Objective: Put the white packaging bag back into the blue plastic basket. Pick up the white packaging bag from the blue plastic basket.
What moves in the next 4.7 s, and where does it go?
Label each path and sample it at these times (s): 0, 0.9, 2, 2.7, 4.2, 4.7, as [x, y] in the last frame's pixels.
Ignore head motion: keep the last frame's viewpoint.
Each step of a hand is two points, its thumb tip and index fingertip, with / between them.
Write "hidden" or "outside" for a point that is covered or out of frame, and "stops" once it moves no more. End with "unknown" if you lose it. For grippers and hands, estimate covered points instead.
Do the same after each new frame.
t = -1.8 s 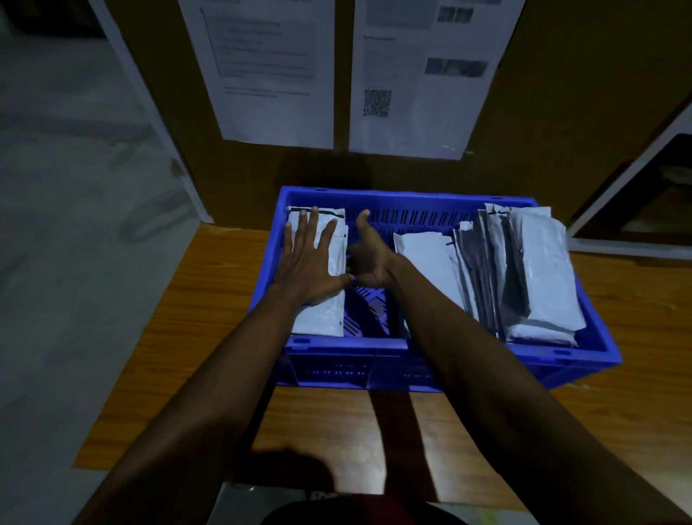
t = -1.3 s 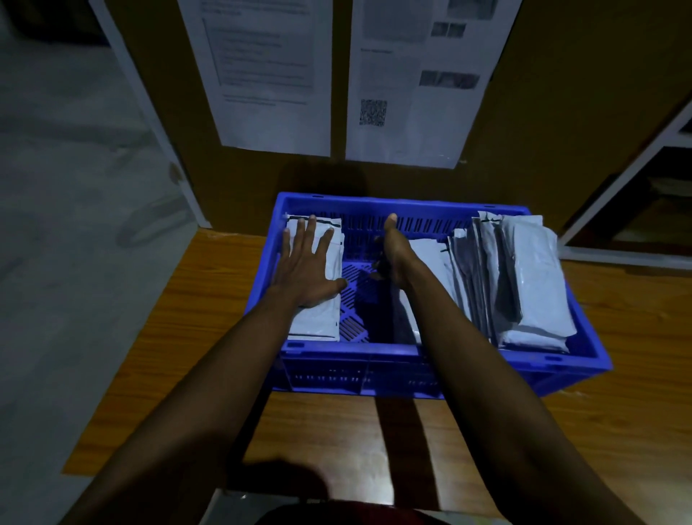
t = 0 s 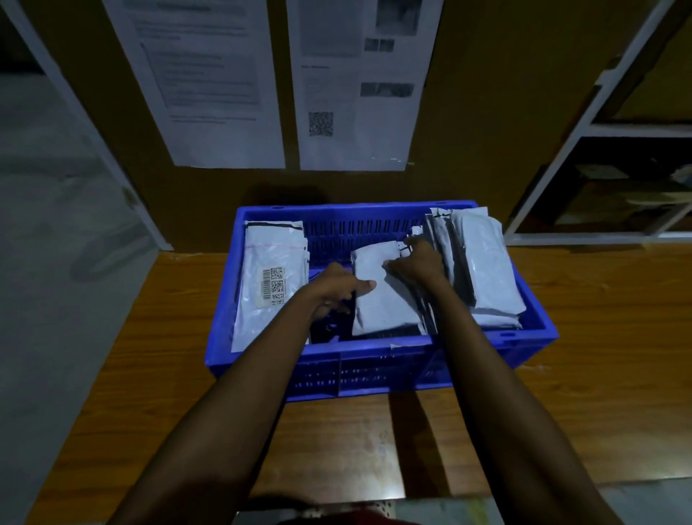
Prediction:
white packaging bag with barcode label: [383, 288] [367, 271] [434, 259] [442, 281] [387, 297] [288, 279]
left hand: [374, 285]/[364, 287] [306, 273]/[301, 258] [320, 283]/[329, 258] [329, 258]/[335, 260] [324, 268]/[310, 260] [290, 300]/[289, 281]
right hand: [385, 264]/[405, 244] [444, 259]/[457, 238] [478, 275]/[488, 234] [480, 273]/[485, 243] [370, 265]/[385, 249] [292, 270]/[304, 253]

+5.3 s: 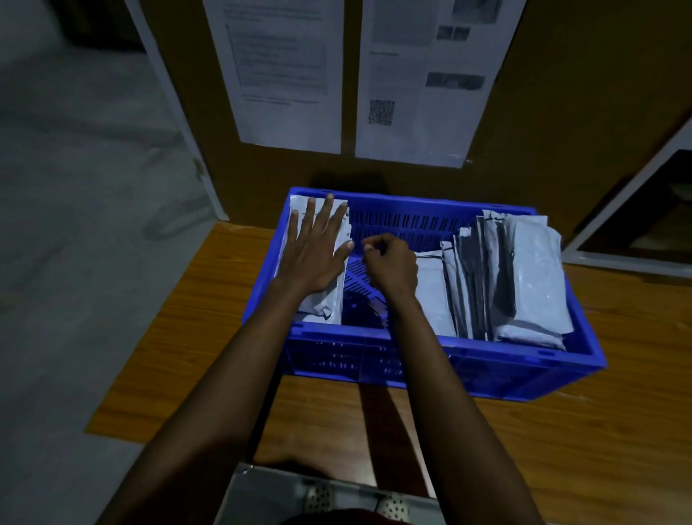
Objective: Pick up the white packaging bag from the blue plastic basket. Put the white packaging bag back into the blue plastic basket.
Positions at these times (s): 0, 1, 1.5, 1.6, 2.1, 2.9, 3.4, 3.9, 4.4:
white packaging bag with barcode label: [431, 292] [431, 292] [431, 289] [430, 285] [430, 257] [442, 240] [436, 246] [429, 240] [441, 237]
left hand: [349, 240]/[341, 203] [398, 264]/[395, 270] [403, 283]/[404, 281] [402, 277]/[404, 275] [393, 251]/[387, 238] [353, 241]/[351, 230] [348, 242]/[341, 225] [339, 237]/[342, 225] [344, 243]/[347, 226]
right hand: [366, 243]/[362, 245] [424, 266]/[425, 260] [432, 281]/[437, 264] [433, 278]/[439, 256] [455, 233]/[467, 216] [495, 239]/[520, 224] [496, 251]/[516, 230] [516, 265]/[508, 225] [510, 247]/[512, 243]

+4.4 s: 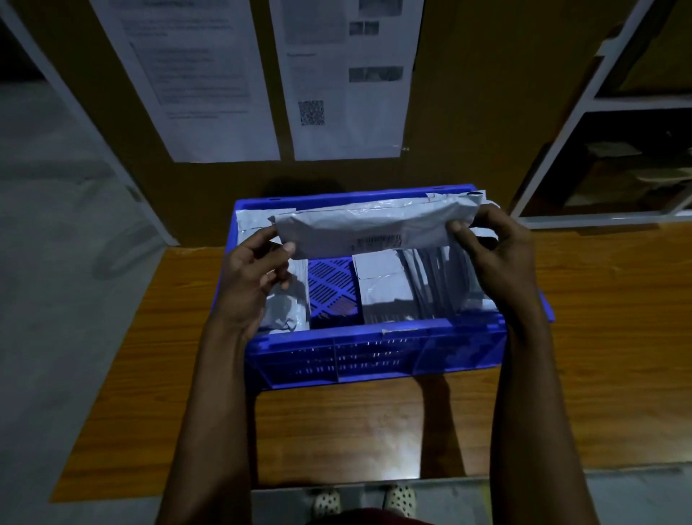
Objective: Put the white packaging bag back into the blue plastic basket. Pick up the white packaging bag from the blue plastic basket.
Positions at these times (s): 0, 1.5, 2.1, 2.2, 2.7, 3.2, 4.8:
white packaging bag with barcode label: [376, 227] [360, 249] [276, 266] [258, 264] [245, 269] stops
left hand: [293, 248]/[295, 231] [319, 291]/[317, 280] [269, 259]/[255, 259] [250, 256]/[238, 257] [266, 239]/[263, 215] [289, 252]/[273, 218] [301, 248]/[283, 216]
right hand: [450, 224]/[452, 221] [381, 245]/[383, 233] [312, 250]/[331, 230] [293, 245]/[310, 224] [282, 249]/[283, 240] [316, 267]/[314, 251] [355, 201]/[338, 229]

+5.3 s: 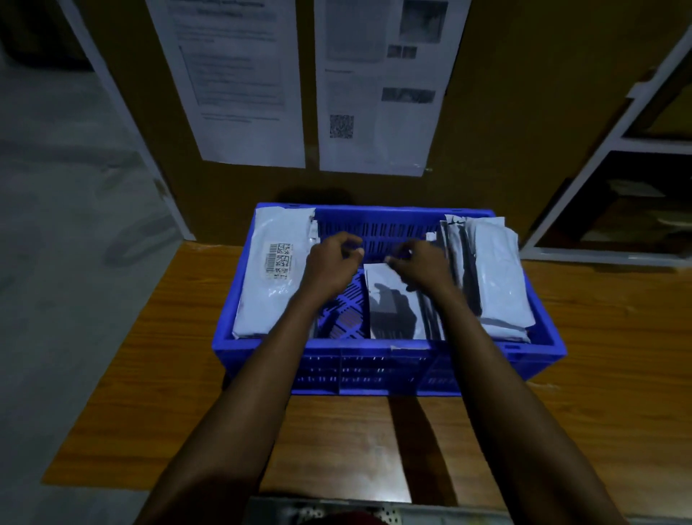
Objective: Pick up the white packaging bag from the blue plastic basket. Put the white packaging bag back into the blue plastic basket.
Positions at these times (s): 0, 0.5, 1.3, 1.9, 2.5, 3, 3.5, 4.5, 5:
small flat white packaging bag: [394, 302] [394, 302] [385, 286] [378, 262] [402, 227] [417, 227] [416, 226] [426, 234] [405, 223]
left hand: [361, 251]/[360, 244] [361, 288]/[364, 279] [380, 288]/[359, 286] [363, 260]/[365, 241] [342, 233]/[339, 221] [323, 227]/[349, 207] [336, 230]/[336, 220] [383, 264]/[378, 256] [366, 221]/[359, 217]
right hand: [385, 260]/[394, 256] [393, 294]/[391, 279] [396, 272]/[399, 273] [420, 217]/[432, 205] [463, 214]/[480, 212] [491, 246]/[488, 217] [492, 231]/[487, 230] [459, 224]/[460, 207] [423, 228]/[420, 210]

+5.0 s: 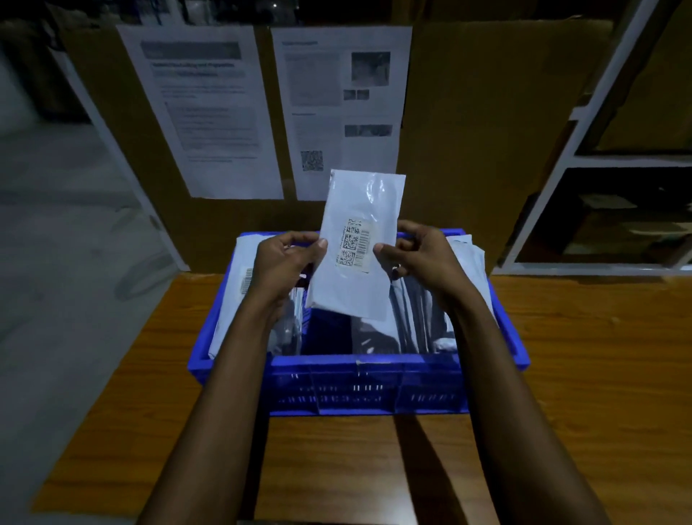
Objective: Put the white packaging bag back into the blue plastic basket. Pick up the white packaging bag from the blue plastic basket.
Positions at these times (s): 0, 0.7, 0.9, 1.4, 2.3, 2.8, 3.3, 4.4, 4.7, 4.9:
small flat white packaging bag: [358, 244] [331, 258] [331, 261] [323, 324] stops
flat white packaging bag with black strip: [375, 332] [375, 332] [375, 332] [375, 332] [375, 332] [363, 308] [391, 230] [395, 226] [391, 229] [386, 232]
left hand: [325, 244]/[321, 241] [295, 271]/[295, 259] [295, 276]/[294, 266] [310, 284]/[321, 269] [338, 275]/[344, 277] [343, 303]/[335, 287] [357, 280]/[356, 278] [314, 245]/[321, 220] [312, 234]/[312, 219] [309, 229]/[310, 226]
right hand: [378, 248]/[376, 232] [346, 257]/[347, 246] [347, 260]/[347, 250] [340, 317]/[343, 313] [366, 297]/[363, 285] [358, 274]/[372, 269] [423, 197]/[432, 196] [476, 247]/[465, 229] [467, 248]/[462, 240] [469, 237]/[464, 242]

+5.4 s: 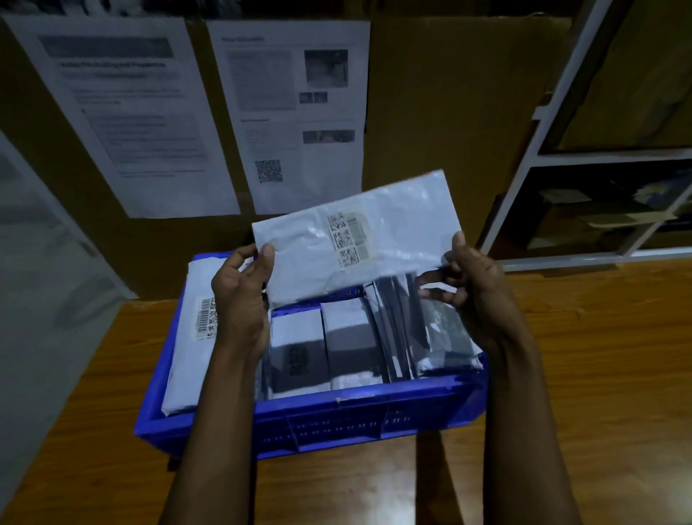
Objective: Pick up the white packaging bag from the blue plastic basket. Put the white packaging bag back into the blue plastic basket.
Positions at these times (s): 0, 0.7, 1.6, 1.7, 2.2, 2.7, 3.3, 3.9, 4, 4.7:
flat white packaging bag with black strip: [358, 237] [363, 253] [312, 298] [307, 316] [291, 349] [298, 361] stops
flat white packaging bag with black strip: [353, 343] [353, 343] [353, 343] [353, 343] [353, 343] [353, 343] [353, 343] [353, 343] [339, 343] [340, 270]
left hand: [270, 247]/[268, 243] [313, 254]/[311, 244] [281, 273]/[270, 267] [280, 277]/[270, 272] [295, 291]/[291, 288] [309, 303]/[306, 303] [317, 314]/[313, 318] [316, 328]/[310, 331] [313, 331]/[309, 334] [329, 318]/[324, 319]
right hand: [452, 240]/[429, 251] [390, 247]/[381, 242] [336, 288]/[343, 295] [329, 305]/[336, 311] [317, 342]/[324, 338] [317, 341]/[333, 323] [343, 319]/[347, 304] [345, 332]/[330, 293] [345, 330]/[334, 296] [359, 214]/[383, 223]

